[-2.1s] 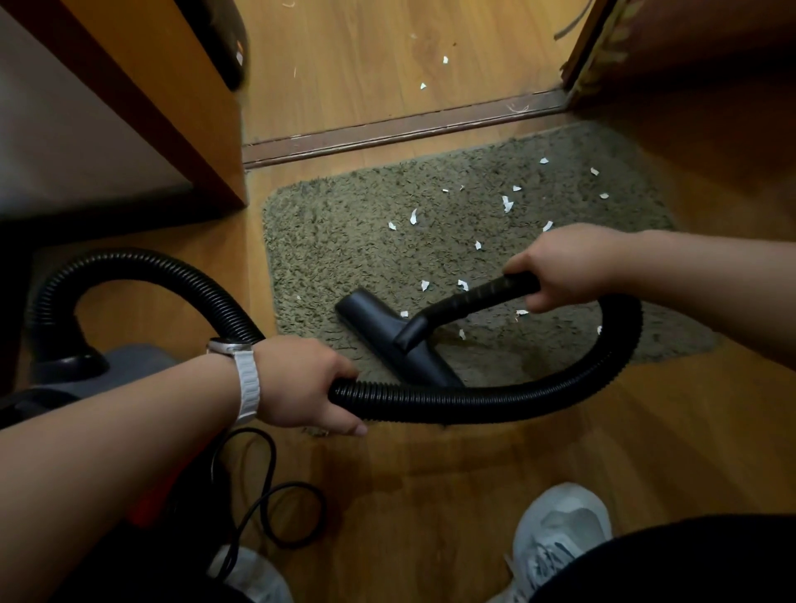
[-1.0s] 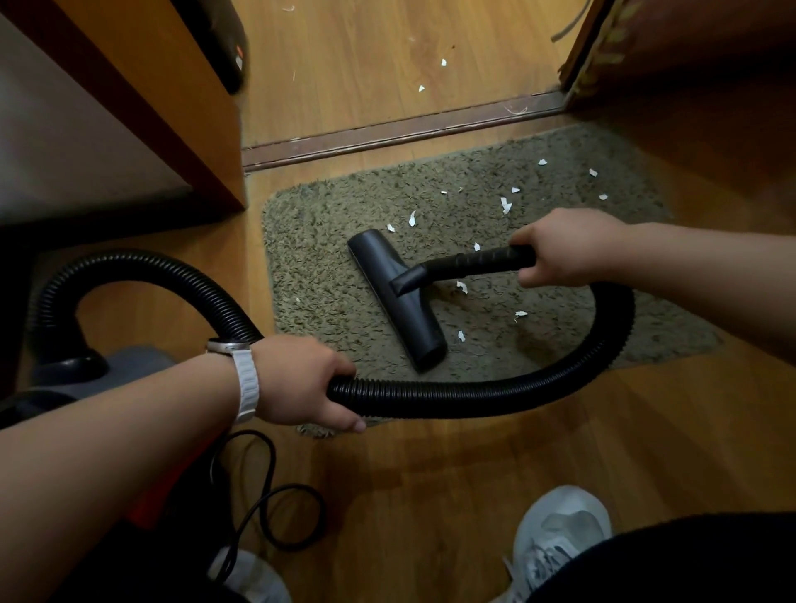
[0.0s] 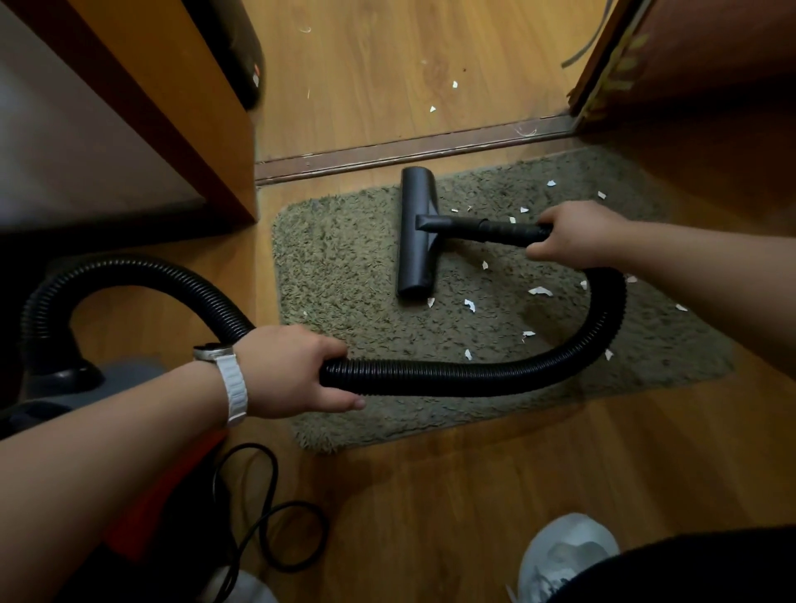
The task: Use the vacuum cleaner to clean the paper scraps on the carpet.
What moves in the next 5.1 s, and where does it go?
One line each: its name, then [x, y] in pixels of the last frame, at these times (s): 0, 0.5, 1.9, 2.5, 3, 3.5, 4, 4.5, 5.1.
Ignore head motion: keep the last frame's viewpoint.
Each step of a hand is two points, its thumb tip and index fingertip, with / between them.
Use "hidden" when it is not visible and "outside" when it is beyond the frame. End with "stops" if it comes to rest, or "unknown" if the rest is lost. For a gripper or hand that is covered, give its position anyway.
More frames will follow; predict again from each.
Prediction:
black vacuum cleaner hose with floor nozzle: [490, 231] [465, 226] [492, 225] [537, 244] [552, 216] [556, 214] [517, 211] [550, 209] [490, 248]
left hand: [366, 401]/[325, 372] [358, 399]/[318, 370] [384, 373]/[345, 344] [392, 383]/[354, 346] [390, 375]/[357, 343] [394, 372]/[355, 341] [387, 382]/[356, 347] [395, 370]/[351, 341] [385, 388]/[354, 349]
right hand: [527, 251]/[538, 244] [509, 248]/[518, 237] [531, 250]/[546, 241] [587, 274]/[591, 263] [584, 243]/[596, 240] [589, 240]/[601, 235] [549, 233]/[559, 230] [589, 230]/[601, 225] [539, 265]/[546, 256]

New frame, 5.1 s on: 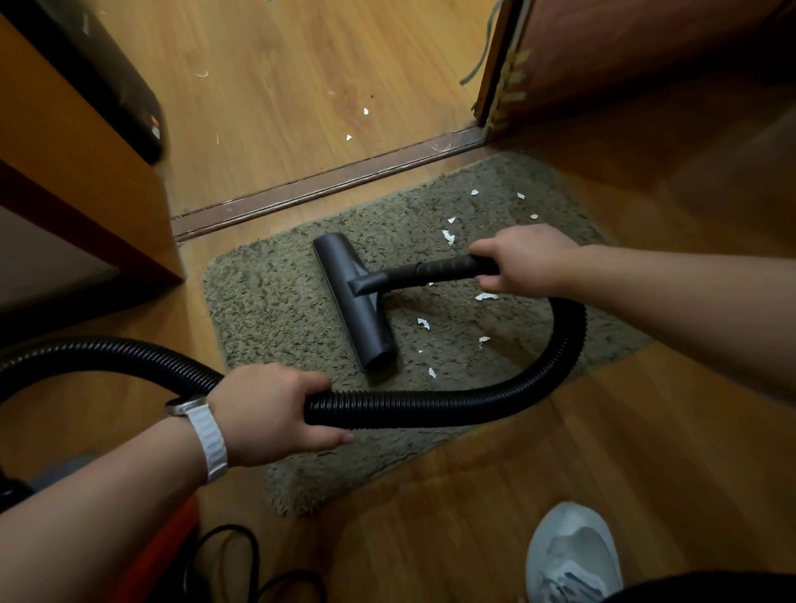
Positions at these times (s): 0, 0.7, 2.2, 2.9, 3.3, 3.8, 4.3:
black vacuum cleaner hose with floor nozzle: [429, 271] [512, 318] [535, 374] [504, 372] [578, 329] [554, 365] [579, 340]
left hand: [352, 440]/[314, 402] [383, 449]/[346, 411] [385, 495]/[345, 442] [375, 486]/[342, 441] [396, 482]/[356, 433] [401, 488]/[365, 433] [401, 481]/[365, 426]
right hand: [478, 276]/[483, 266] [568, 332]/[567, 320] [571, 410]/[572, 370] [546, 407]/[541, 364] [620, 367]/[622, 332] [594, 401]/[590, 359] [616, 380]/[621, 345]

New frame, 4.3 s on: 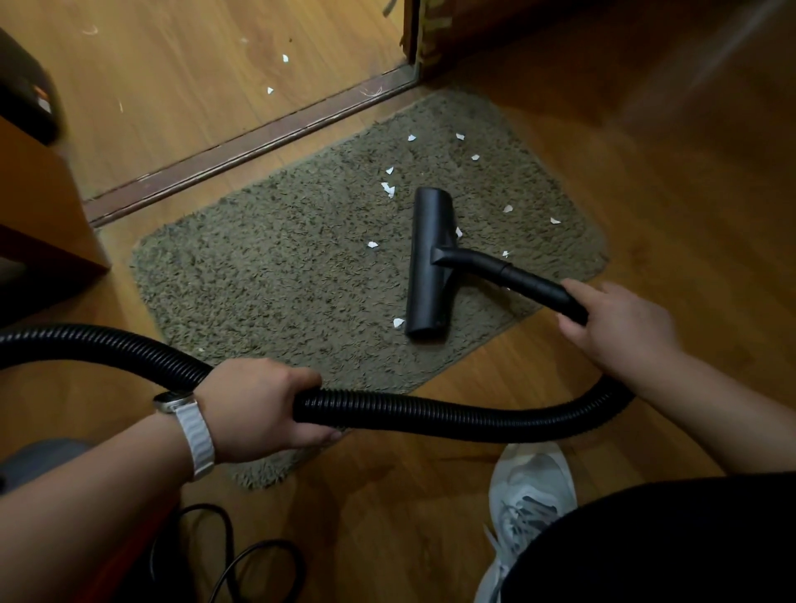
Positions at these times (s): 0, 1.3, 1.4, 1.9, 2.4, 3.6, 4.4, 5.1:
black vacuum cleaner hose with floor nozzle: [512, 276] [497, 302] [495, 300] [485, 280] [425, 255] [487, 294] [461, 305] [470, 304]
left hand: [334, 438]/[307, 390] [336, 439]/[304, 397] [338, 439]/[303, 396] [327, 445]/[295, 400] [313, 452]/[278, 413] [364, 439]/[324, 407] [354, 444]/[330, 398] [365, 431]/[331, 396]
right hand: [557, 312]/[561, 277] [546, 336]/[548, 310] [542, 331]/[545, 311] [527, 316]/[532, 291] [471, 278]/[478, 258] [540, 316]/[535, 285] [502, 330]/[516, 326] [511, 340]/[508, 321]

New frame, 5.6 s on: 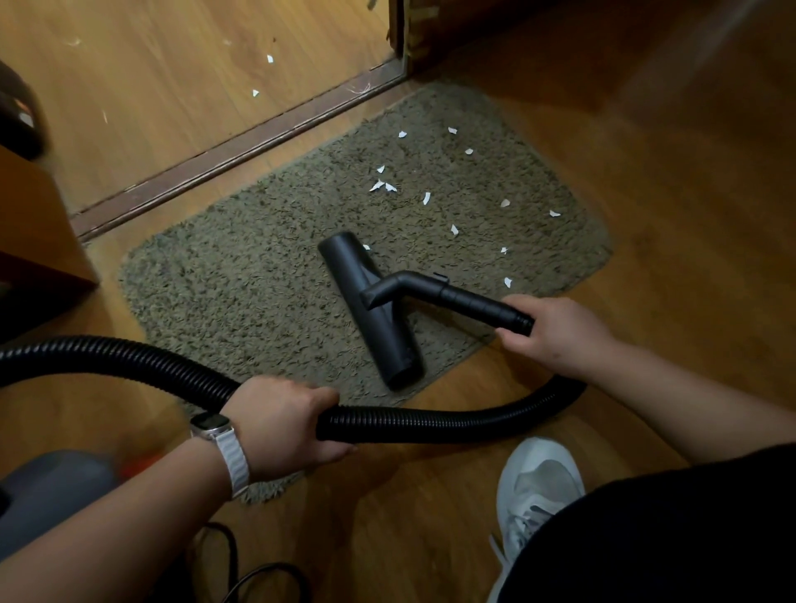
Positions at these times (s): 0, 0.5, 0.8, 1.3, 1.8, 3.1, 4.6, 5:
black vacuum cleaner hose with floor nozzle: [454, 298] [460, 250] [444, 253] [424, 258] [486, 171] [451, 173] [482, 210] [539, 214]
left hand: [358, 446]/[318, 421] [354, 421]/[308, 401] [352, 419]/[306, 402] [352, 419]/[307, 403] [364, 349]/[325, 339] [359, 327]/[320, 319] [370, 369]/[331, 351] [382, 367]/[347, 342]
right hand: [496, 331]/[496, 308] [494, 285]/[500, 273] [479, 284]/[484, 267] [465, 288]/[469, 269] [515, 209]/[526, 198] [480, 208]/[488, 196] [515, 245]/[521, 229] [569, 253]/[574, 244]

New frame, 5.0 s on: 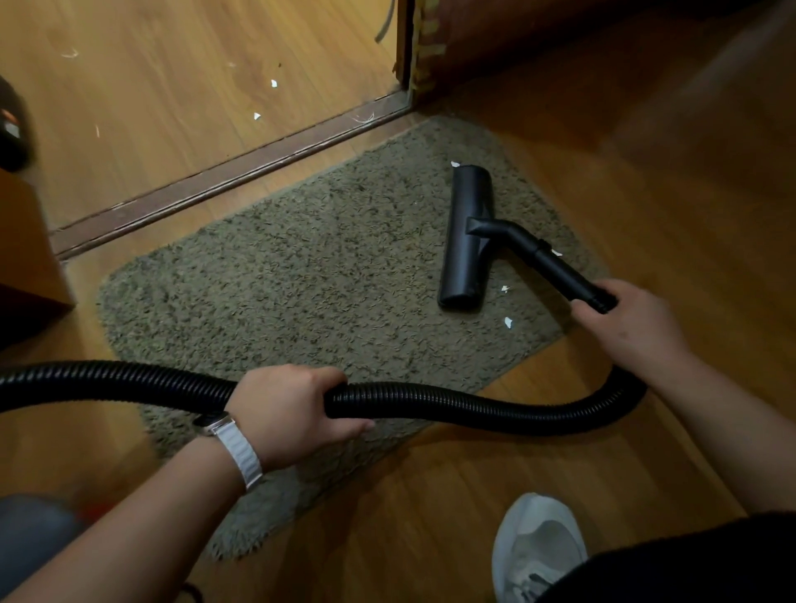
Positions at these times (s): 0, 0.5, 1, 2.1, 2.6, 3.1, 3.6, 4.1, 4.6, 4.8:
black vacuum cleaner hose with floor nozzle: [546, 261] [472, 272] [591, 272] [580, 288] [534, 297] [641, 315] [542, 325] [607, 360] [575, 313] [615, 292]
left hand: [377, 422]/[339, 387] [373, 420]/[334, 383] [398, 402]/[359, 369] [398, 420]/[363, 380] [394, 432]/[358, 397] [419, 430]/[379, 407] [408, 441]/[367, 417] [419, 425]/[370, 405] [410, 421]/[363, 397] [413, 412]/[371, 378]
right hand: [574, 300]/[579, 289] [509, 307]/[509, 290] [614, 310]/[618, 301] [606, 330]/[611, 319] [565, 342]/[567, 324] [652, 360]/[653, 356] [577, 374]/[581, 351] [639, 415]/[639, 398] [604, 366]/[603, 351] [629, 332]/[630, 329]

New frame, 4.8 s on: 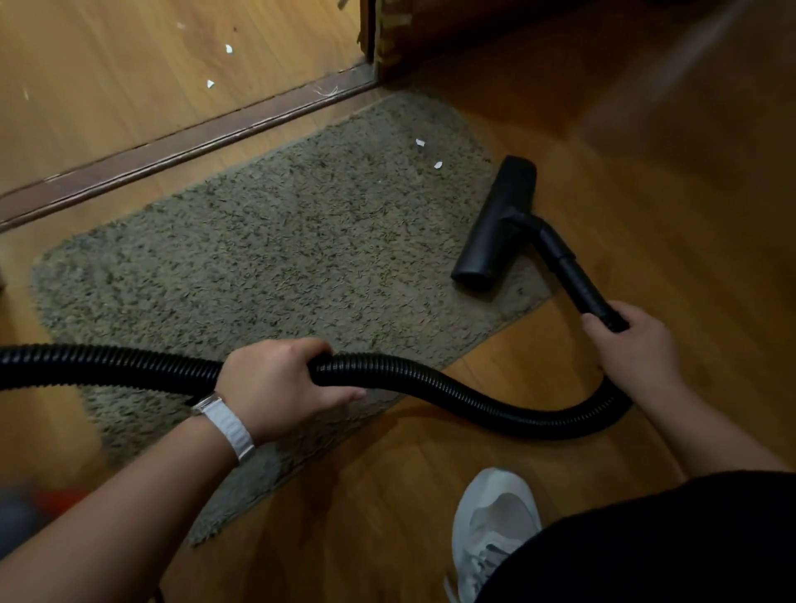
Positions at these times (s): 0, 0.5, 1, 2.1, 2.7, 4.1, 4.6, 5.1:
black vacuum cleaner hose with floor nozzle: [568, 271] [506, 195] [498, 174] [488, 172] [290, 283] [138, 344] [242, 266] [269, 292]
left hand: [369, 391]/[330, 359] [353, 364]/[312, 339] [341, 363]/[302, 348] [332, 367]/[293, 351] [235, 456]/[194, 446] [93, 579]/[76, 534] [119, 499]/[74, 481] [168, 493]/[125, 474]
right hand: [583, 312]/[584, 309] [525, 223]/[530, 224] [524, 207]/[530, 200] [518, 205]/[524, 203] [342, 298]/[339, 275] [205, 348]/[207, 326] [303, 285]/[308, 260] [323, 310]/[317, 289]

